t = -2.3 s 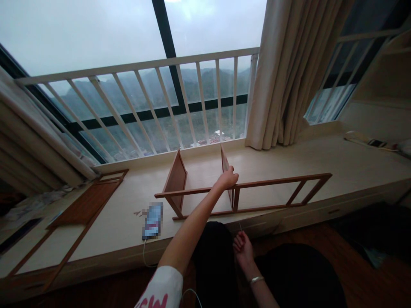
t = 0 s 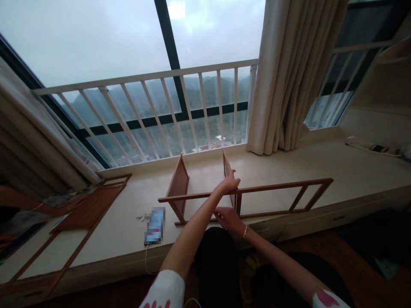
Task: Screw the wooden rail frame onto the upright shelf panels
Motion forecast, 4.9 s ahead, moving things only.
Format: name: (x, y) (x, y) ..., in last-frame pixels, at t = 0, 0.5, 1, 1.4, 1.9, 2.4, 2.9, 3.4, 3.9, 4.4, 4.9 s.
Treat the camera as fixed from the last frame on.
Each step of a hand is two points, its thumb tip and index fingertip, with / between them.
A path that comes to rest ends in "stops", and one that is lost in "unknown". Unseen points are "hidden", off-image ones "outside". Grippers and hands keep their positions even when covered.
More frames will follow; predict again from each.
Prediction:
left hand: (239, 181)/(235, 171) (238, 177)/(235, 171) (239, 171)/(237, 170) (240, 174)/(238, 171) (238, 178)/(237, 172) (240, 175)/(236, 169) (158, 185)/(156, 181) (134, 224)/(134, 222) (144, 218)/(144, 216) stops
right hand: (218, 213)/(215, 213) (245, 193)/(240, 187) (245, 193)/(238, 187) (244, 192)/(238, 187) (245, 192)/(237, 188) (244, 193)/(237, 187) (243, 192)/(236, 187) (239, 192)/(232, 188) stops

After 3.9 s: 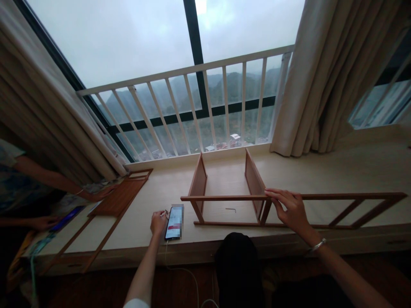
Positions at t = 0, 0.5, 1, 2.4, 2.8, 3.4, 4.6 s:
small metal screw: hidden (165, 212) (164, 215) (281, 201) (278, 202) (278, 200) hidden
left hand: (166, 214)/(165, 212) (166, 213)/(166, 213) (166, 216)/(165, 215) (281, 209)/(286, 205) (280, 214)/(286, 209) (279, 212)/(285, 206) (281, 203)/(284, 186)
right hand: (274, 200)/(266, 193) (274, 199)/(266, 192) (277, 200)/(267, 194) (288, 201)/(279, 192) stops

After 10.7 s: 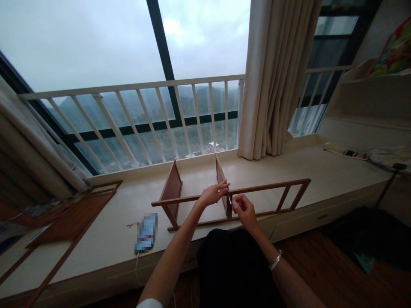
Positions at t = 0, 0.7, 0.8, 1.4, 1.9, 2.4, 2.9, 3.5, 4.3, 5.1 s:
right hand: (235, 204)/(235, 204) (233, 205)/(234, 205) (233, 205)/(233, 205) (233, 205)/(232, 205) (234, 205)/(234, 205) (233, 206)/(233, 204) (232, 206)/(227, 203) (231, 208)/(226, 208) (233, 205)/(228, 203) (241, 205)/(238, 204)

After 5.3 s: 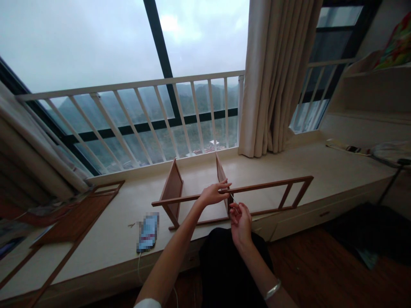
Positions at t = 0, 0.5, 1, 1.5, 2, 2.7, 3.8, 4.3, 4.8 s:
right hand: (241, 205)/(240, 204) (237, 210)/(238, 206) (236, 211)/(235, 203) (239, 208)/(237, 204) (241, 206)/(243, 203) (243, 206)/(238, 206) (237, 203)/(237, 203) (233, 208)/(232, 204) (232, 203)/(231, 203)

